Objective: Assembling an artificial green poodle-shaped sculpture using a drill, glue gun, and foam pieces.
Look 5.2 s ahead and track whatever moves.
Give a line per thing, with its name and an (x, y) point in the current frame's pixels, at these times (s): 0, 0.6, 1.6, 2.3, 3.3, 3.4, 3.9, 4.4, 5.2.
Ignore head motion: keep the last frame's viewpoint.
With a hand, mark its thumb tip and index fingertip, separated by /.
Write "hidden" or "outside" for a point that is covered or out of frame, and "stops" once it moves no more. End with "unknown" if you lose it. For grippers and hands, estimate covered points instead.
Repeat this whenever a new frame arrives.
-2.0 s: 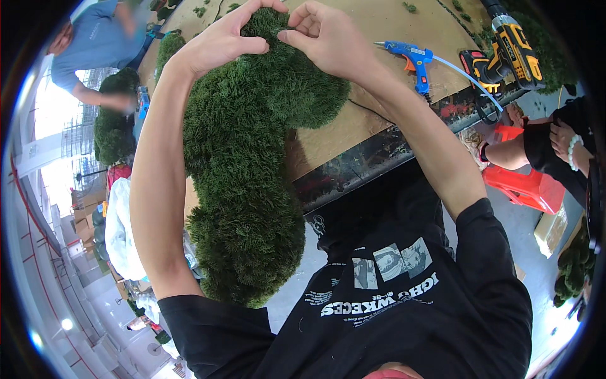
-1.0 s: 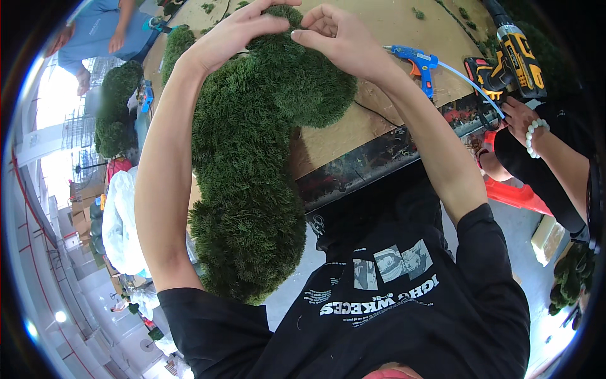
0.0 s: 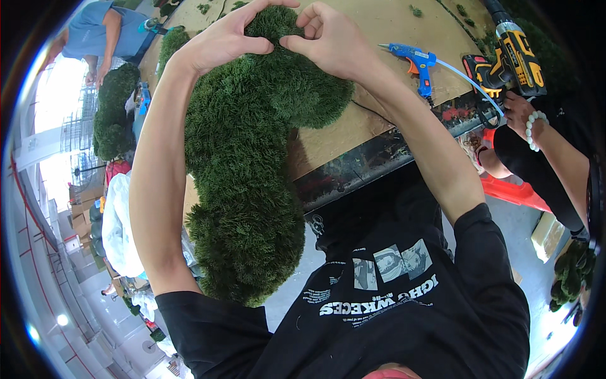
green artificial-grass poodle sculpture: (246, 152) (247, 160) (240, 183) (262, 173) (282, 169) (289, 162) (271, 164) (265, 159) (260, 162)
left hand: (272, 47)/(296, 3) (275, 44)/(299, 4) (189, 205)/(178, 182) (228, 233)/(236, 195) (264, 46)/(244, 1) (280, 40)/outside (260, 42)/outside (263, 43)/(266, 3) (261, 40)/outside
right hand: (286, 41)/(307, 26) (293, 38)/(310, 20) (304, 42)/outside (301, 32)/outside (282, 33)/(289, 1) (285, 29)/outside (284, 47)/(284, 4) (285, 41)/(287, 1) (285, 51)/(282, 40)

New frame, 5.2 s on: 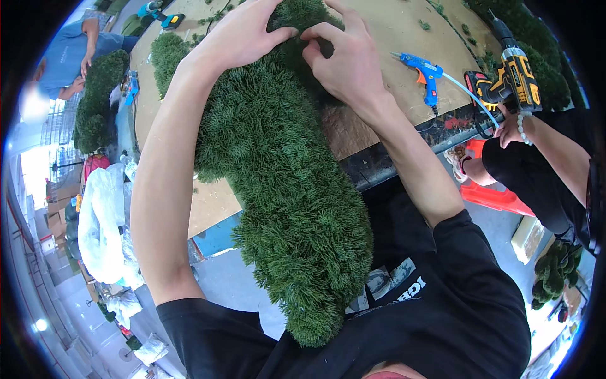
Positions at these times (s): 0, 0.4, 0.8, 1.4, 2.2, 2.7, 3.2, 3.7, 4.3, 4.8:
right hand: (312, 43)/(310, 32) (315, 44)/(315, 30) (311, 42)/(307, 23) (309, 48)/(307, 36) (310, 47)/(299, 37) (315, 52)/(311, 41) (315, 45)/(317, 35) (322, 45)/(320, 34) (469, 125)/(468, 122) (494, 100)/(511, 99)

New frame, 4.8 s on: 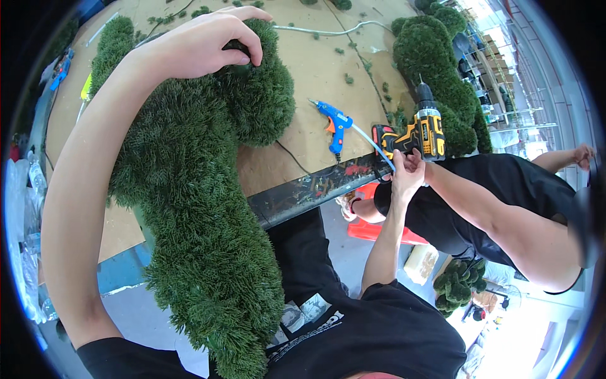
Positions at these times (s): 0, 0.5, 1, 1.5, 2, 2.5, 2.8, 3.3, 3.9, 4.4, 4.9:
green artificial-grass poodle sculpture: (194, 185) (207, 186) (207, 186) (213, 187) (213, 188) (213, 188) (212, 188) (213, 188) (213, 189) (213, 184) (210, 184)
yellow and black cordless drill: (421, 133) (430, 122) (405, 161) (335, 138) (332, 132) (333, 133) (332, 131) (335, 129) (322, 131) (313, 128) (307, 123)
left hand: (243, 54)/(249, 54) (253, 54)/(260, 56) stops
right hand: (397, 152)/(414, 151) (413, 116)/(420, 100) (388, 156)/(393, 119) (338, 151)/(340, 108) (335, 145)/(336, 108) (335, 146)/(334, 105) (333, 146)/(334, 107) (335, 143)/(336, 107) (325, 143)/(342, 115) (321, 135)/(334, 108) (317, 137)/(327, 107)

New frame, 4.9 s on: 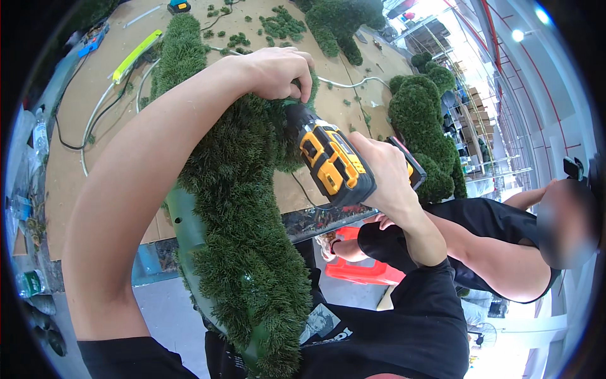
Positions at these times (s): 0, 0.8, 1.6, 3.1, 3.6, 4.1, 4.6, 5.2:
green artificial-grass poodle sculpture: (232, 199) (230, 185) (228, 185) (232, 200) stops
yellow and black cordless drill: (336, 159) (422, 151) (403, 144) stops
blue hot glue gun: (338, 179) (338, 179) (338, 179) (343, 120) (341, 117) (338, 117) stops
right hand: (338, 171)/(348, 149) (395, 149)/(394, 146) (382, 159)/(390, 155) (332, 132)/(331, 129) (332, 126)/(335, 123) (330, 125)/(334, 123) (328, 126)/(337, 125) (331, 131)/(340, 125)

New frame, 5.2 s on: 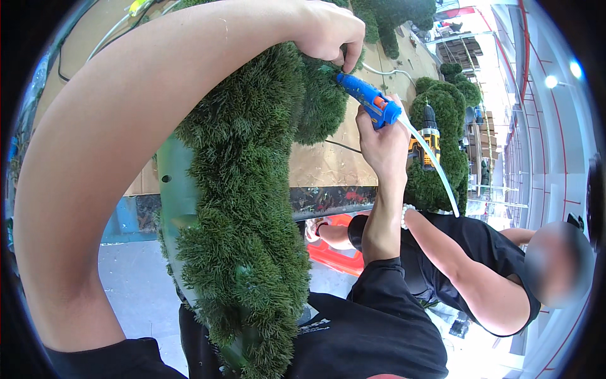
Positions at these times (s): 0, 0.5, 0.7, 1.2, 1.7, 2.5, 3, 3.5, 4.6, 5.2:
green artificial-grass poodle sculpture: (237, 163) (236, 163) (233, 165) (230, 152) (236, 146) (254, 148) (256, 136) (261, 131) (231, 136) (227, 137)
blue hot glue gun: (370, 99) (369, 99) (372, 107) (381, 144) (369, 146) stops
small green foliage tuft: hidden hidden hidden hidden hidden hidden hidden (376, 73) (356, 51) (348, 51)
left hand: (335, 57)/(345, 66) (336, 57)/(343, 64) (334, 59)/(341, 65) (324, 54)/(331, 58) (316, 54)/(326, 58) (319, 55)/(330, 60) (315, 56)/(330, 62) (318, 59)/(333, 64) (326, 59)/(333, 64) (326, 58)/(332, 58)
right hand: (361, 112)/(373, 109) (363, 112)/(375, 108) (365, 119)/(376, 115) (364, 146)/(365, 148) (419, 177)/(406, 179) (476, 279)/(469, 270) (381, 83)/(387, 85) (383, 70)/(384, 66) (351, 56)/(357, 45) (343, 55)/(351, 43)

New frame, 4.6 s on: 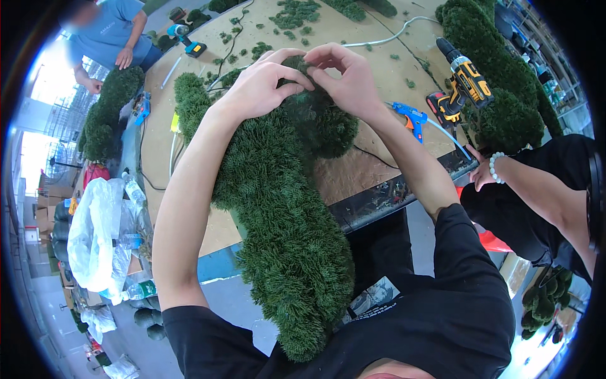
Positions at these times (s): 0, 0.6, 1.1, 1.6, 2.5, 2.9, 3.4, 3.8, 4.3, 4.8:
small green foliage tuft: (311, 65) (301, 73) (325, 66) hidden hidden hidden hidden hidden hidden hidden
small green foliage tuft: hidden hidden hidden hidden hidden hidden (395, 54) (398, 44) (399, 44) (371, 64)
right hand: (310, 72)/(307, 60) (300, 80)/(298, 66) (329, 70)/(321, 61) (388, 54)/(389, 51) (402, 79)/(406, 68) (415, 63)/(417, 61) (396, 47)/(393, 44) (403, 37)/(389, 32) (404, 49)/(386, 31) (375, 68)/(361, 57)

